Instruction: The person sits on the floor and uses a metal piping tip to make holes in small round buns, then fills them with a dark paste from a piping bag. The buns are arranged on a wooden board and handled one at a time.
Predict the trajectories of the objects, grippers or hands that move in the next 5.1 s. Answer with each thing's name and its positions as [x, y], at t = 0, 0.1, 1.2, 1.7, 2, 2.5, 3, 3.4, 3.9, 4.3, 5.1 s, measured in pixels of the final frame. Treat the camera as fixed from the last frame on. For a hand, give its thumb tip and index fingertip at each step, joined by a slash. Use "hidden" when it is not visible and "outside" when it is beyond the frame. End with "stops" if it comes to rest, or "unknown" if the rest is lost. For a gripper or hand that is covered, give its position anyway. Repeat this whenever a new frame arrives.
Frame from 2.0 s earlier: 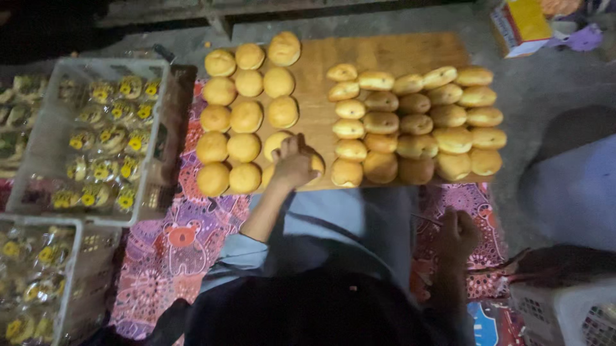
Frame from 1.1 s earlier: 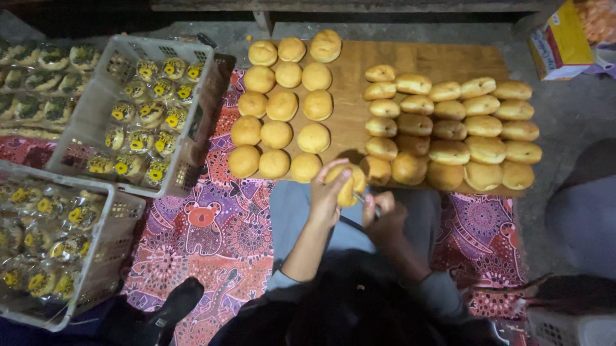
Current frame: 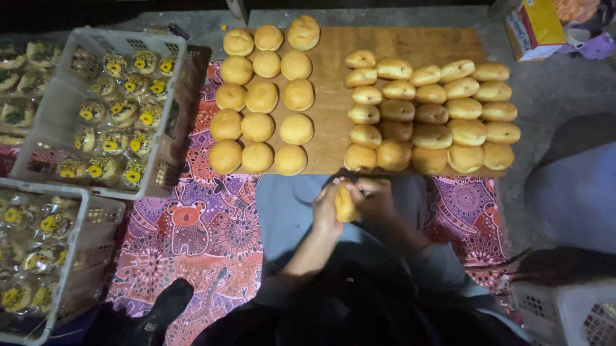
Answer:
metal piping tip: hidden hidden [428, 207] [434, 221] [371, 176] hidden hidden hidden [428, 179] [472, 217] [371, 174]
small round bun: [346, 202] [349, 195] [335, 164] [330, 159] stops
small round bun: [295, 129] [295, 129] [295, 129] [300, 132] [326, 153] [347, 193] [355, 194] [351, 191] [336, 129] [338, 137] [338, 137]
small round bun: [298, 95] [298, 95] [298, 95] [298, 95] [298, 95] [298, 95] [298, 95] [298, 95] [298, 95] [310, 95] [340, 165]
left hand: [336, 183]/[344, 179] [337, 184]/[343, 178] [326, 187]/[344, 160] [312, 135]/[297, 123] [317, 146]/[316, 131] [355, 182]/[359, 170] [352, 176]/[354, 170] [356, 176]/[353, 168] [333, 141]/[344, 122] [317, 102]/[310, 94] [326, 150]/[336, 141]
right hand: [350, 184]/[356, 193] [353, 176]/[360, 187] [456, 190]/[453, 209] [459, 205]/[453, 222] [379, 184]/[383, 177] [361, 183]/[367, 190] [369, 173]/[374, 186] [364, 167]/[367, 172] [455, 165]/[447, 176] [503, 206]/[492, 217] [381, 175]/[387, 176]

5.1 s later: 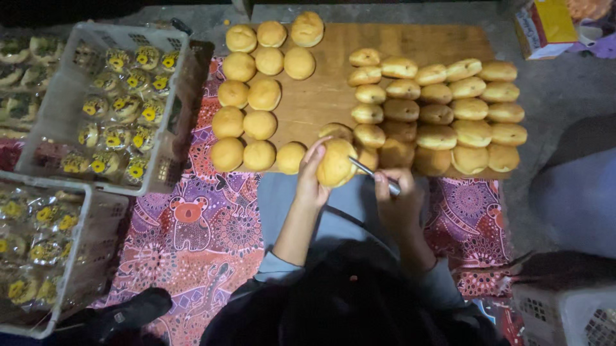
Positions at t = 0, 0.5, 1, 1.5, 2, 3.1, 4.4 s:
metal piping tip: [368, 171] [373, 193] [373, 180] [408, 178] [447, 175] [366, 159] hidden
small round bun: [336, 162] [344, 196] [349, 189] [357, 159] [345, 111] [337, 113] [337, 113]
small round bun: [298, 63] [298, 63] [298, 63] [298, 63] [298, 63] [338, 155] [354, 159]
left hand: [322, 147]/[332, 137] [352, 172]/[358, 164] [342, 165]/[349, 163] [359, 180]/[359, 143] [344, 121]/[353, 106] [336, 145]/[339, 129] [373, 178]/[357, 144]
right hand: [377, 172]/[383, 174] [367, 177]/[365, 181] [357, 172]/[363, 183] [386, 156]/[388, 158] [478, 163]/[469, 175] [375, 153]/[385, 157] [365, 146]/[370, 155]

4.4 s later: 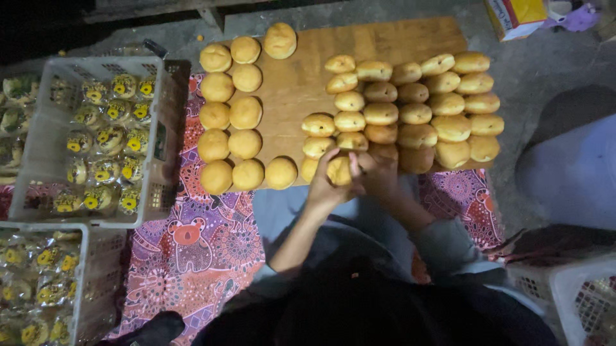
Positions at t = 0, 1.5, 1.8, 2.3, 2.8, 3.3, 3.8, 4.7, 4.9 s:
metal piping tip: hidden [385, 143] [361, 150] [376, 175] [372, 181] [366, 189] hidden hidden hidden
small round bun: [340, 170] hidden [318, 100] stops
large lumpy bun: [279, 40] [319, 93] [329, 146] [330, 171] [343, 188] [330, 183] [339, 191] [343, 190] [340, 172]
left hand: [361, 188]/[342, 155] [300, 87]/[312, 79] [308, 142]/[318, 127] [309, 153]/[329, 145] [328, 168]/[348, 159] [311, 158]/[336, 155] [331, 170]/[347, 160] [328, 169]/[348, 160] [326, 161]/[313, 148]
right hand: [349, 156]/[356, 165] [394, 146]/[395, 135] [372, 154]/[377, 150] [396, 163]/[400, 170] [351, 194]/[367, 193] [384, 207]/[391, 194] [365, 207]/[355, 199] [353, 189]/[359, 186] [354, 159]/[358, 159]

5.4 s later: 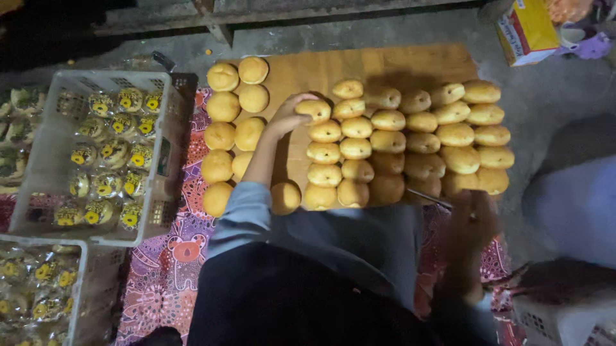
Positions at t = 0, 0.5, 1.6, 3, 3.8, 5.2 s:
metal piping tip: [429, 198] [418, 212] hidden hidden [399, 240] [335, 248]
small round bun: [285, 198] [285, 198] [319, 241] [298, 210] [289, 203] [280, 204]
small round bun: [247, 202] [247, 202] [247, 202] [247, 202] [247, 202] [312, 257]
left hand: [309, 120]/[316, 101] [288, 134]/[285, 124] [329, 227]/[329, 217] [302, 231]/[306, 198] [282, 219]/[294, 195] [305, 224]/[315, 221]
right hand: [466, 191]/[460, 196] [447, 206]/[443, 207] [334, 236]/[339, 239] [351, 206]/[352, 202] [418, 226]/[421, 223] [336, 229]/[340, 241]

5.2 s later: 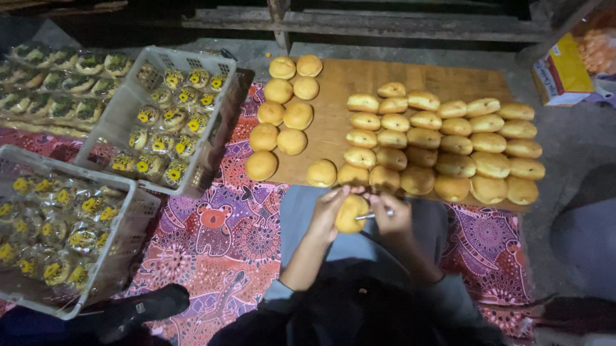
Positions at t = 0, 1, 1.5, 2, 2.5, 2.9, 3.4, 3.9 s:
metal piping tip: [371, 215] [432, 221] [467, 225] [480, 234] [370, 192] [372, 208] hidden hidden
small round bun: [350, 213] [350, 202] [326, 152] [337, 150] stops
small round bun: [292, 141] [292, 141] [292, 141] [299, 140] [323, 169] [353, 194] [370, 197] [363, 187]
left hand: [347, 189]/[355, 189] [361, 220]/[356, 186] [319, 164]/[334, 151] [307, 137]/[298, 126] [309, 164]/[314, 155] [358, 185]/[361, 177] [363, 182]/[365, 177] [369, 179]/[361, 168]
right hand: [374, 197]/[376, 210] [383, 188]/[384, 195] [500, 216]/[484, 225] [513, 225]/[494, 241] [378, 198]/[379, 193] [378, 200]/[380, 208] [381, 178]/[389, 194] [376, 168]/[377, 173]

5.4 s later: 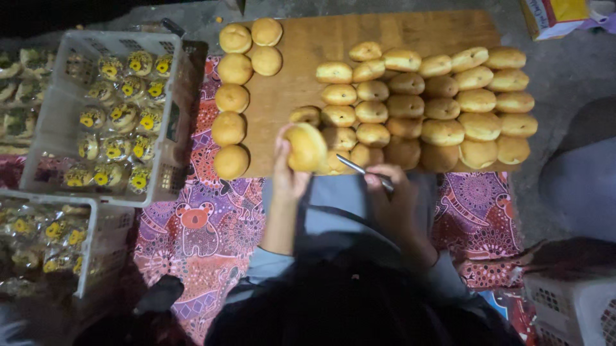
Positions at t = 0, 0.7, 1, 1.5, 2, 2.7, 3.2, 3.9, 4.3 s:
metal piping tip: [359, 169] [382, 192] [370, 207] hidden hidden [420, 167] [397, 166] [352, 197] [362, 200]
small round bun: [306, 148] [336, 185] [341, 197] [354, 196] [350, 176] [311, 96] [306, 99] stops
small round bun: [267, 61] [267, 61] [267, 61] [267, 61] [267, 61] [267, 61] [284, 69] [336, 193] [346, 201]
left hand: [286, 142]/[291, 126] [321, 163]/[332, 152] [323, 167]/[344, 163] [342, 173]/[349, 169] [362, 199]/[342, 152] [300, 95]/[310, 78] [287, 67]/[272, 55] [340, 178]/[340, 170] [348, 182]/[356, 177]
right hand: [369, 179]/[374, 172] [406, 179]/[406, 186] [381, 219]/[399, 214] [376, 185]/[379, 198] [369, 155]/[372, 161] [456, 152]/[448, 167] [410, 164]/[414, 160] [364, 191]/[374, 197] [371, 187]/[377, 197]

